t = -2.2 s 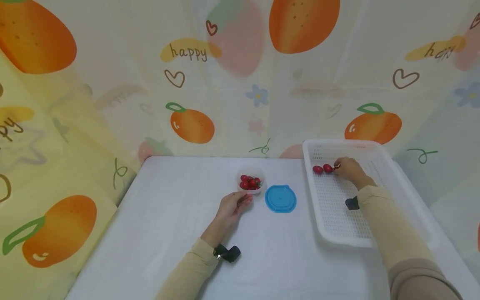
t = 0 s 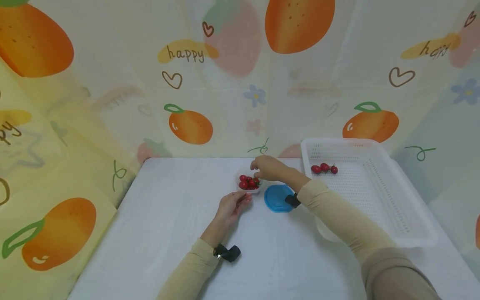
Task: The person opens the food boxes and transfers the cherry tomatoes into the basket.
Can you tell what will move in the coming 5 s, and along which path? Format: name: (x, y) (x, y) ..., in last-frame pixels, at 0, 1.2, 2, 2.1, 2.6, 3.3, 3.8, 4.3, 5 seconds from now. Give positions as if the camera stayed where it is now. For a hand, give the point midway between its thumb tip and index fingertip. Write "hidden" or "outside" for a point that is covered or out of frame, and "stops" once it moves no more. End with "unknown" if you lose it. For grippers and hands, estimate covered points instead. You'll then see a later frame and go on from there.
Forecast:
red cherry tomato: (252, 182) hidden (255, 166) (259, 162) (281, 145) (320, 144) (339, 157) (342, 171) (343, 171)
right hand: (248, 173) (246, 186) (251, 168) (254, 164) (275, 146) (314, 144) (334, 160) (338, 170) (337, 158)

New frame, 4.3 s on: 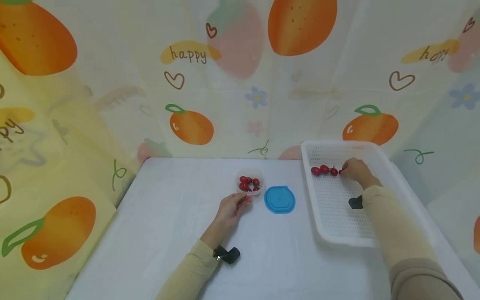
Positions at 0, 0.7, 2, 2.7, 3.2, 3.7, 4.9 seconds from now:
right hand: (337, 172) (337, 160) (272, 152) (243, 172) (238, 184) (237, 187) (240, 184)

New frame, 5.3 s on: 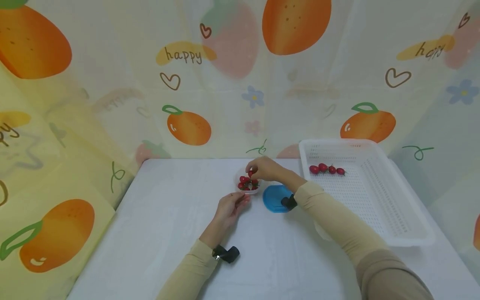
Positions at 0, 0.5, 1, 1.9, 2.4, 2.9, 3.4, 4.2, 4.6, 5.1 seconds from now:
red cherry tomato: (251, 172) (262, 164) (283, 154) (317, 167) (315, 177) stops
right hand: (244, 175) (255, 165) (277, 155) (310, 171) (307, 180) (308, 176) (308, 158) (283, 149) (262, 157) (244, 171)

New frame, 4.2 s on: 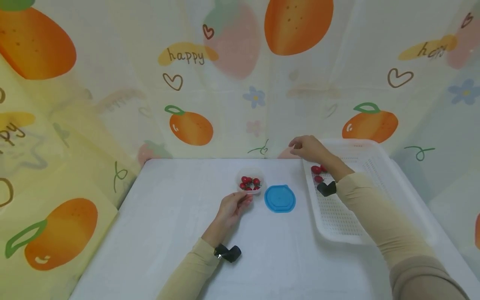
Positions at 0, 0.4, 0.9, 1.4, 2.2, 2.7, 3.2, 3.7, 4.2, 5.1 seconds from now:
red cherry tomato: (245, 179) (245, 179) (245, 179) (245, 179) (245, 177) (249, 168) (265, 157) (291, 149) (320, 152) (332, 172)
right hand: (285, 149) (264, 157) (246, 171) (240, 179) (240, 178) (244, 169) (259, 158) (286, 150) (313, 152) (324, 173)

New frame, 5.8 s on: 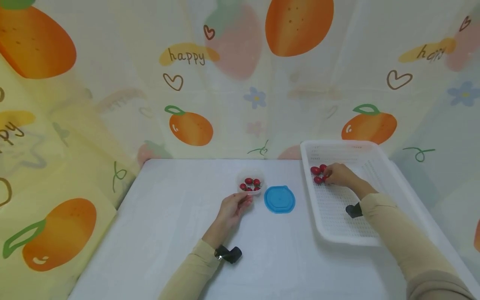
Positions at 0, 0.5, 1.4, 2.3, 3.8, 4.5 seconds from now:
right hand: (319, 180) (324, 167) (291, 150) (249, 169) (244, 184) (243, 180)

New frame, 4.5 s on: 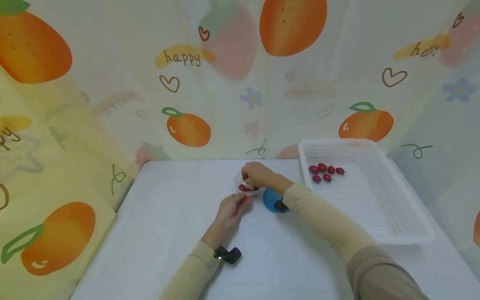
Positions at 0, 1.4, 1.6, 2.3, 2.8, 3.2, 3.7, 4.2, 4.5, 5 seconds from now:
red cherry tomato: (245, 178) (280, 152) (286, 150) (312, 151) (329, 161) (337, 174) (337, 179) stops
right hand: (242, 180) (274, 153) (281, 151) (306, 151) (322, 163) (329, 175) (330, 180) (329, 166) (318, 157) (294, 151)

